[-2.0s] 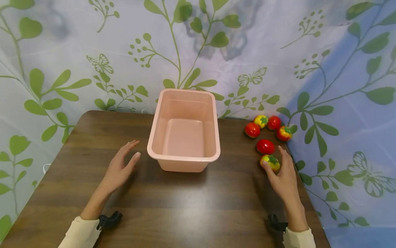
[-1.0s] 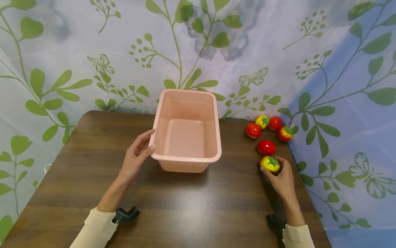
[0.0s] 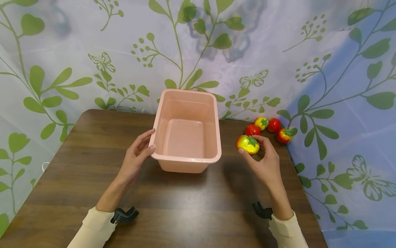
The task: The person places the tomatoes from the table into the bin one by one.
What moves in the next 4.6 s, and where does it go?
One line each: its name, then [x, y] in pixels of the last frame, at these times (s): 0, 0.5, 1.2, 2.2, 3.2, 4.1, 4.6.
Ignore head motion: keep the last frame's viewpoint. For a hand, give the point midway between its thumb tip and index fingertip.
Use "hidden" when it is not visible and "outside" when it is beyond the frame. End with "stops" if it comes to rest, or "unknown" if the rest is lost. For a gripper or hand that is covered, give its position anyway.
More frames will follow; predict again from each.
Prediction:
red and yellow tomato: [247, 145] [218, 136] [208, 139] [197, 123] stops
red and yellow tomato: [266, 149] [266, 149] [266, 149] [266, 149] [264, 148] [254, 141] [232, 133]
right hand: [250, 144] [220, 137] [211, 141] [236, 137] [266, 146] [255, 138] [231, 132]

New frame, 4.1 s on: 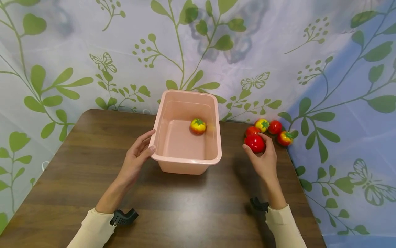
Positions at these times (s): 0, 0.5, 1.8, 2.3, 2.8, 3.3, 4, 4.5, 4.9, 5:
red and yellow tomato: [254, 143] [233, 135] [182, 123] stops
right hand: [255, 139] [231, 134] [208, 142] [212, 140] [242, 128] [259, 130] [257, 133] [259, 132] [254, 131] [249, 132]

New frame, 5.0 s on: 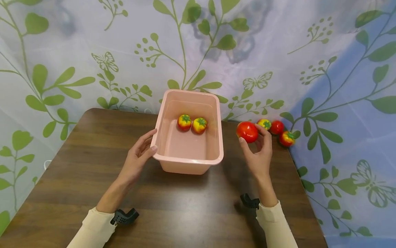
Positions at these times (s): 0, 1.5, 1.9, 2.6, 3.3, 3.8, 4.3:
red and yellow tomato: [247, 132] [206, 149] [197, 152] stops
right hand: [252, 133] [221, 144] [221, 144] [247, 129] [270, 120] [268, 123] [266, 123]

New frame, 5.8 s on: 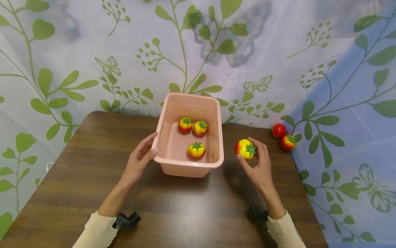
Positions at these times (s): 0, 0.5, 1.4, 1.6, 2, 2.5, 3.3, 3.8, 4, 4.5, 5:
red and yellow tomato: [245, 149] [240, 148] [211, 147] [211, 147] [175, 154] stops
red and yellow tomato: [288, 143] [288, 143] [288, 143] [288, 143] [288, 143] [288, 143] [287, 141] [287, 140] [285, 140] [285, 140] [278, 139]
right hand: [247, 148] [243, 147] [212, 147] [212, 147] [213, 148] [223, 145] [292, 127] [291, 138] [289, 140] [289, 138] [280, 136]

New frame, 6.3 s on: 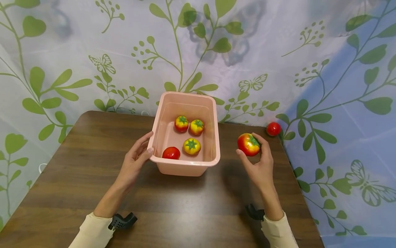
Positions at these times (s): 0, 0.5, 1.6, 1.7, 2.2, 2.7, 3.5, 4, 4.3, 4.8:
red and yellow tomato: [249, 144] [217, 145] [185, 155] stops
red and yellow tomato: [273, 129] [273, 129] [273, 129] [273, 129] [273, 129] [272, 129] [271, 130] [260, 142] [254, 152] [251, 150]
right hand: [249, 144] [215, 144] [224, 142] [231, 139] [264, 125] [274, 127] [273, 127] [263, 141] [257, 151] [254, 148]

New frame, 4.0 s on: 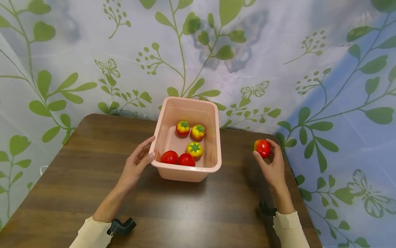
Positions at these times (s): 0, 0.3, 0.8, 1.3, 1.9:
red and yellow tomato: [262, 148] [255, 158] [252, 155] [221, 150] [199, 162]
right hand: [265, 147] [258, 156] [255, 154] [223, 151] [219, 151]

